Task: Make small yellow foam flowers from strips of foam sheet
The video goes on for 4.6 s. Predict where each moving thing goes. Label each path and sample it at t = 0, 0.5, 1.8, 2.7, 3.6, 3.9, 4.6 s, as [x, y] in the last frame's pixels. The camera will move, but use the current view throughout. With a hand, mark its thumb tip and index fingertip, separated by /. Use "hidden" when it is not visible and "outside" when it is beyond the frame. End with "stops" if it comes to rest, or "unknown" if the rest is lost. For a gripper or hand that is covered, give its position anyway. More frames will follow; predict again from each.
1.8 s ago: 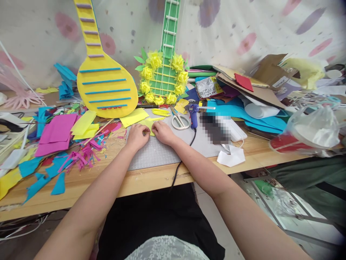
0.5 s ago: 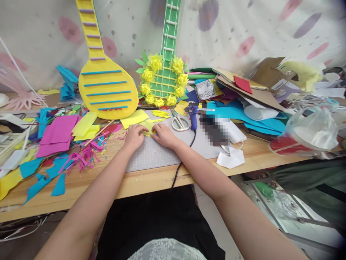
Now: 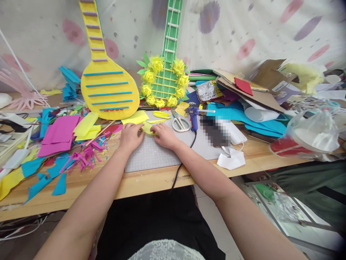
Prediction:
left hand: [143, 132]/[145, 126] [149, 133]/[151, 124] [147, 136]/[149, 129] [148, 136]/[151, 136] [149, 137]/[151, 136] [144, 137]/[150, 134] [148, 137]/[151, 138]
right hand: [157, 136]/[151, 134] [157, 132]/[150, 126] [155, 134]/[154, 133] [155, 133]/[155, 132] [159, 134]/[155, 132] stops

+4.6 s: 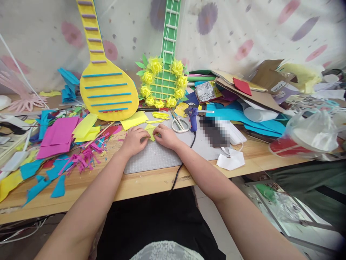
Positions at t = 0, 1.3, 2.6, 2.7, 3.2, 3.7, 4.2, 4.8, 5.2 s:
left hand: [147, 138]/[151, 139] [151, 138]/[150, 137] [141, 137]/[149, 136] [139, 137]/[147, 133] [140, 135]/[145, 126] [146, 137]/[148, 128] [145, 134]/[147, 130] [146, 132]/[145, 126] [146, 131]/[144, 125]
right hand: [155, 136]/[153, 135] [155, 135]/[154, 134] [152, 139]/[153, 134] [152, 138]/[154, 133] [156, 138]/[153, 136] [161, 130]/[158, 130] [158, 133]/[156, 132] stops

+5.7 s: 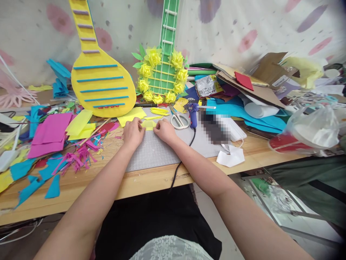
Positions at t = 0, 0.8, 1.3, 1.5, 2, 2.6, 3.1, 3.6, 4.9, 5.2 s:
left hand: [144, 128]/[143, 123] [151, 129]/[147, 128] [141, 130]/[147, 128] [140, 130]/[146, 128] [142, 125]/[142, 120] [141, 122]/[136, 117] [146, 121]/[140, 118] [148, 129]/[147, 119] [141, 131]/[145, 121] [142, 131]/[146, 121]
right hand: [155, 128]/[156, 129] [153, 126]/[156, 124] [155, 127]/[156, 124] [156, 126]/[156, 125] [156, 127]/[156, 124] [159, 122]/[160, 120] [157, 120]/[165, 113] [156, 122]/[159, 115] [162, 127]/[155, 120] [159, 127]/[155, 121]

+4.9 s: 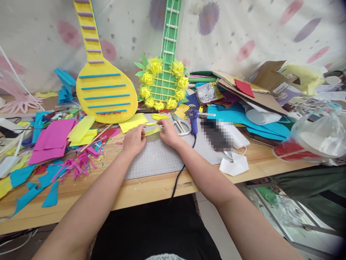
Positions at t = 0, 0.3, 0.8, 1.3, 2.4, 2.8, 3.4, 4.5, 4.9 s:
left hand: [142, 137]/[146, 127] [143, 137]/[147, 128] [152, 141]/[156, 133] [150, 142]/[156, 136] [151, 142]/[158, 139] [151, 142]/[156, 139] [150, 143]/[156, 139] [149, 143]/[156, 139] [145, 138]/[147, 123]

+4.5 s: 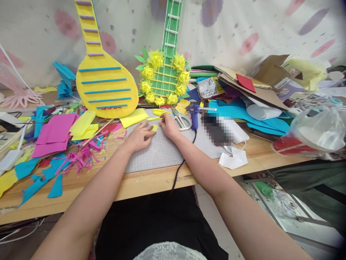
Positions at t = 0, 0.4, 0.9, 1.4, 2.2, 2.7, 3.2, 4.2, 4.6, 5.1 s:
left hand: [150, 137]/[157, 134] [146, 133]/[148, 118] [143, 130]/[145, 122] [144, 130]/[144, 123] [143, 130]/[140, 118] [142, 130]/[139, 119] [143, 130]/[146, 129] [140, 132]/[144, 127] [140, 126]/[142, 124] [140, 125]/[142, 125]
right hand: [160, 124]/[160, 119] [160, 130]/[152, 124] [158, 131]/[152, 123] [157, 129]/[154, 122] [155, 128]/[153, 121] [156, 128]/[154, 124] [156, 127]/[153, 126] [157, 128]/[154, 123] stops

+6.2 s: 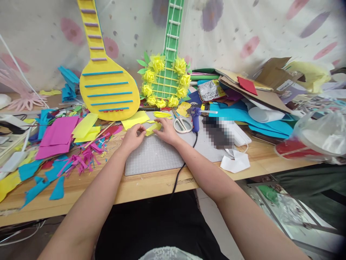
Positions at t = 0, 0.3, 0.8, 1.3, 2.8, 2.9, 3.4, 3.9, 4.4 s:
left hand: [145, 132]/[145, 131] [144, 124]/[143, 124] [146, 126]/[143, 125] [148, 129]/[145, 126] [146, 131]/[146, 128] [146, 128]/[146, 128] [150, 129]/[145, 125] [153, 133]/[150, 128] [154, 134]/[149, 128]
right hand: [155, 130]/[154, 122] [156, 128]/[154, 124] [152, 129]/[152, 125] [154, 130]/[154, 128] [155, 134]/[153, 132] [156, 134]/[154, 133] [154, 129]/[158, 124] [155, 122]/[161, 119] [154, 122]/[161, 119]

